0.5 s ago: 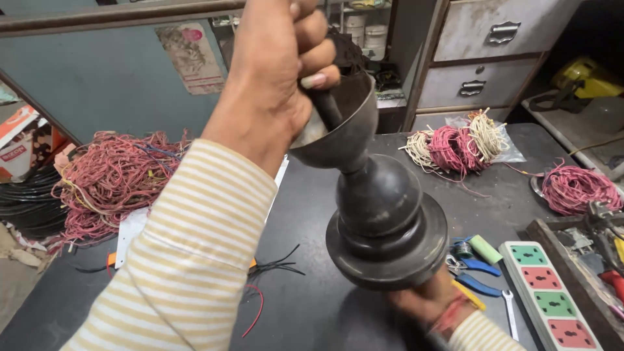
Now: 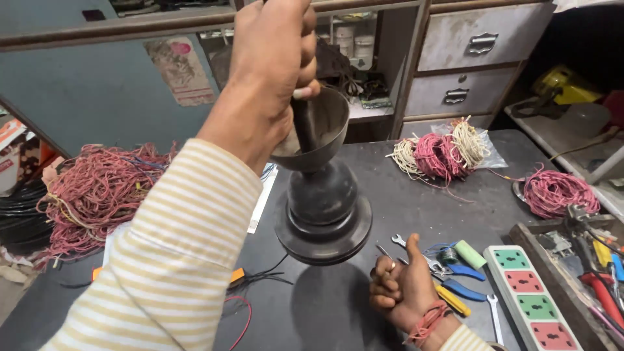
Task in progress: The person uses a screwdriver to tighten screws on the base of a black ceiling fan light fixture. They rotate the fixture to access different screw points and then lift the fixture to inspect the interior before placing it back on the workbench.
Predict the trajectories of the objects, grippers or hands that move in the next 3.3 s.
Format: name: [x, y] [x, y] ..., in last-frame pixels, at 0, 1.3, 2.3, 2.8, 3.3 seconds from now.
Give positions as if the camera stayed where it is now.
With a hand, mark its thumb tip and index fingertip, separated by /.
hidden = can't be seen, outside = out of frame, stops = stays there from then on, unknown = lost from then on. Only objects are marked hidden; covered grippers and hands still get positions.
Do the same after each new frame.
black ceiling fan fixture: [320, 185] [343, 234] [345, 256] [350, 259] [349, 249]
left hand: outside/[295, 29] [363, 53]/[342, 119] [368, 131]/[354, 187] [389, 139]/[371, 185] [355, 156]/[371, 174]
right hand: [417, 232]/[389, 272] [393, 231]/[343, 239] [340, 254]/[365, 192] [351, 240]/[358, 213] [349, 238]/[353, 217]

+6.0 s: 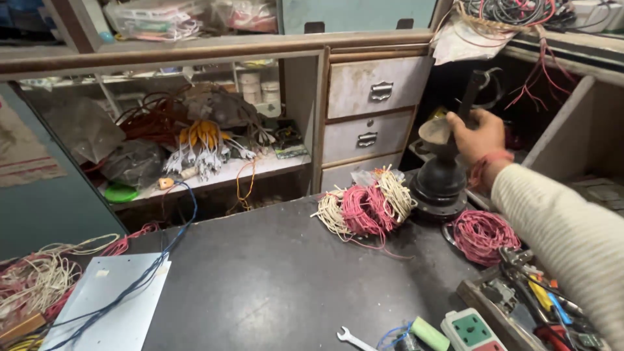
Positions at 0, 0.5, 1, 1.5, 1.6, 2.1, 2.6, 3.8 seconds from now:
yellow-handled screwdriver: outside outside outside outside outside outside outside [400, 332]
blue-handled pliers: outside outside outside outside outside outside outside [408, 350]
silver open-ended wrench: [371, 343] [371, 343] [371, 343] [371, 343] [371, 343] [371, 343] [371, 343] [377, 305]
light green capacitor: [430, 334] [430, 334] [430, 334] [430, 334] [430, 334] [430, 334] [430, 334] [418, 307]
right hand: [445, 110]/[456, 110] [428, 119]/[449, 111] [435, 198]/[447, 174] outside/[411, 341] outside/[406, 350] outside outside [408, 309]/[407, 281]

